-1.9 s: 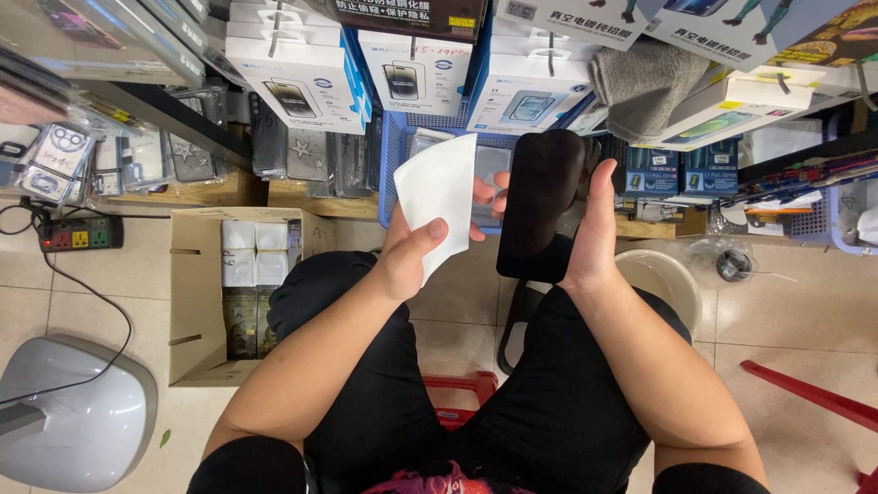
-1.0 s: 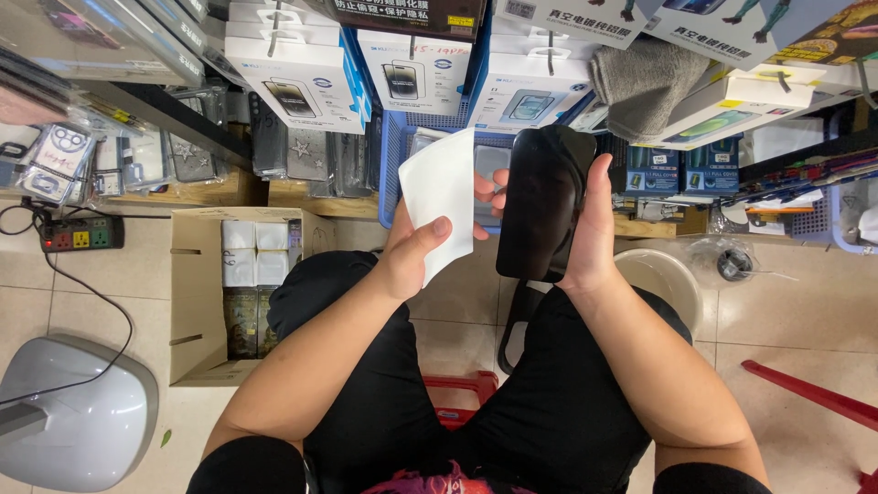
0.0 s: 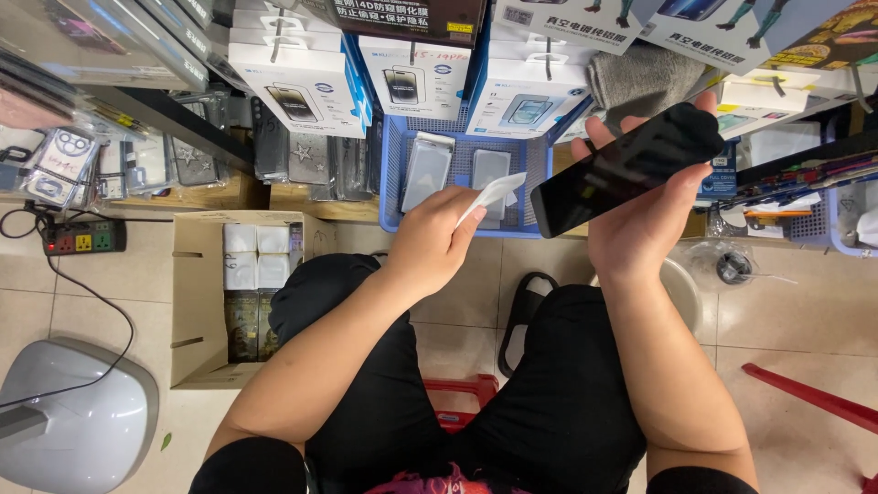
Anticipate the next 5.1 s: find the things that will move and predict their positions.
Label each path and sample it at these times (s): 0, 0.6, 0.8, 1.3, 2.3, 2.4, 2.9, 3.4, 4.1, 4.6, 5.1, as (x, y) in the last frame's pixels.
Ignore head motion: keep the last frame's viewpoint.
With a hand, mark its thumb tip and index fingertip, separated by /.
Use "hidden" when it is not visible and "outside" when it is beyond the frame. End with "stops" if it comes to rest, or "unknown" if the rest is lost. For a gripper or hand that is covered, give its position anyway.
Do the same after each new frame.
black glass screen protector: (626, 169) (583, 173) (581, 171) (489, 201) (439, 216) (442, 214) hidden hidden hidden hidden hidden
white paper sleeve: (490, 196) (499, 210) (501, 208) (486, 232) (444, 217) (447, 216) (497, 252) (470, 265) (452, 177) (428, 170) (426, 174)
left hand: (479, 209)/(486, 204) (481, 215)/(498, 195) (478, 213)/(498, 194) (490, 207)/(486, 213) (391, 128)/(413, 159) (384, 131)/(418, 139) (494, 221)/(484, 224) (492, 201)/(485, 216) (404, 160)/(399, 139) (410, 175)/(420, 138) (417, 184)/(435, 158)
right hand: (703, 173)/(708, 102) (643, 165)/(657, 130) (643, 158)/(657, 132) (511, 200)/(517, 162) (435, 276)/(435, 294) (438, 274)/(438, 292) (520, 193)/(508, 221) (502, 190)/(500, 206) (466, 198)/(466, 194) (433, 204)/(440, 201) (481, 200)/(511, 187)

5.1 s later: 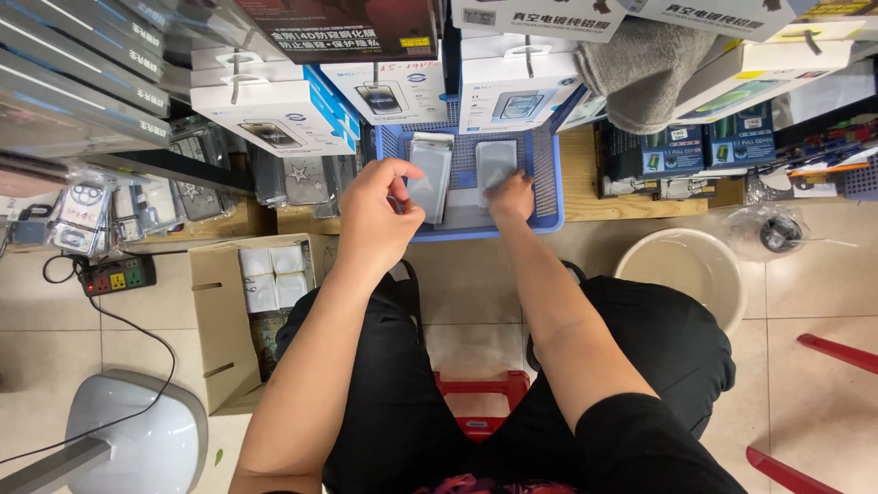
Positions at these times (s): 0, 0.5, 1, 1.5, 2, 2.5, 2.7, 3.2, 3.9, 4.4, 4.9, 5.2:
black glass screen protector: hidden hidden (453, 250) (441, 237) (584, 224) (498, 298) (471, 303) (449, 298) (421, 271) (460, 309) (418, 275) (418, 271)
white paper sleeve: (495, 167) (454, 199) (435, 308) (432, 319) (513, 413) (487, 353) (448, 348) (423, 332) (408, 295) (433, 339) (388, 309) (390, 307)
left hand: (405, 207)/(419, 178) (406, 201)/(406, 182) (406, 206)/(497, 202) (404, 208)/(498, 236) (507, 307)/(570, 371) (461, 241)/(541, 266) (434, 229)/(517, 254) (410, 225)/(475, 217) (371, 209)/(436, 174) (424, 234)/(485, 218) (354, 201)/(451, 198) (352, 200)/(453, 204)
right hand: (489, 195)/(520, 177) (454, 203)/(466, 203) (458, 288)/(446, 285) (535, 213)/(510, 229) (691, 135)/(597, 120) (540, 184)/(474, 205) (527, 205)/(472, 193) (484, 293)/(452, 219) (457, 425)/(408, 363) (492, 309)/(447, 239) (448, 437)/(395, 370) (440, 426)/(388, 365)

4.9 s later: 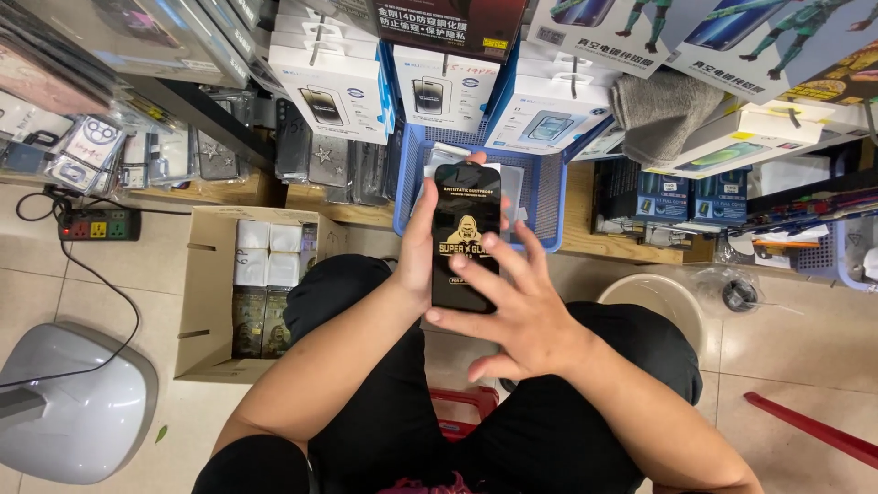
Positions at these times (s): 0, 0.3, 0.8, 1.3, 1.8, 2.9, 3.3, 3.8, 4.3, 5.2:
black glass screen protector: (466, 237) (466, 235) (492, 278) (502, 285) (493, 268) (440, 210) (434, 201) (461, 215) (448, 217) (482, 251)
white paper sleeve: (471, 236) (472, 234) (489, 278) (495, 281) (489, 270) (448, 228) (434, 221) (443, 240) (452, 250) (457, 253)
left hand: (422, 163)/(504, 179) (420, 163)/(504, 184) (468, 197)/(537, 210) (494, 228)/(549, 237) (466, 203)/(527, 214) (407, 164)/(465, 166) (382, 155)/(424, 129) (401, 170)/(437, 145) (390, 172)/(439, 152) (482, 211)/(478, 165)
right hand: (470, 386)/(428, 321) (464, 375)/(421, 317) (500, 311)/(469, 242) (515, 294)/(498, 212) (521, 274)/(524, 189) (504, 362)/(469, 269) (484, 362)/(451, 289) (490, 354)/(470, 283) (515, 350)/(500, 274) (510, 363)/(477, 296)

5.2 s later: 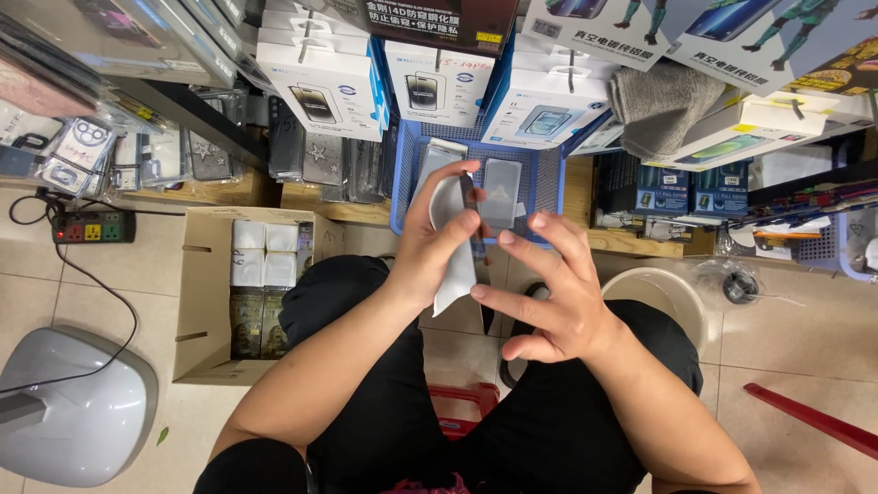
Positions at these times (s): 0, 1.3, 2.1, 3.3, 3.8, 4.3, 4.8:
black glass screen protector: (477, 251) (547, 269) (594, 258) (524, 244) (511, 229) (513, 229) (563, 242)
white paper sleeve: (453, 254) (486, 240) (464, 224) (455, 241) (450, 251) (450, 248) (467, 258)
left hand: (477, 210)/(472, 162) (545, 308)/(497, 185) (497, 224)/(474, 166) (447, 169)/(489, 172) (416, 184)/(463, 152) (418, 185)/(461, 150) (476, 204)/(488, 182)
right hand: (508, 367)/(473, 298) (594, 273)/(521, 196) (665, 197)/(590, 179) (520, 296)/(611, 204) (503, 262)/(598, 166) (506, 262)/(602, 170) (540, 290)/(639, 173)

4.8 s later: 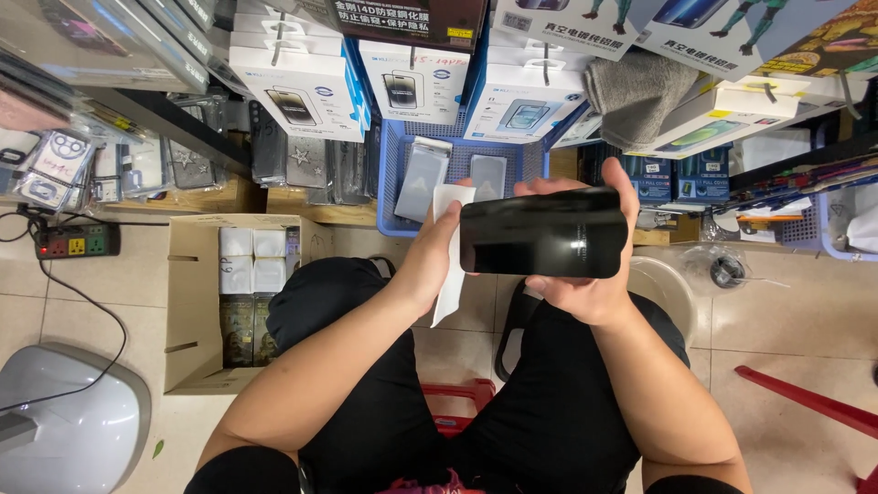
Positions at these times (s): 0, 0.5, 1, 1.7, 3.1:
black glass screen protector: (542, 235) (533, 230) (598, 209) (486, 226) (463, 221)
white paper sleeve: (450, 255) (452, 231) (469, 203) (483, 228) (463, 218)
left hand: (456, 201)/(468, 178) (446, 200)/(470, 167) (455, 202)/(471, 191) (493, 225)/(500, 218) (442, 188)/(443, 211)
right hand: (520, 283)/(610, 163) (503, 271)/(557, 175) (577, 244)/(712, 164) (505, 233)/(557, 160) (445, 273)/(441, 289)

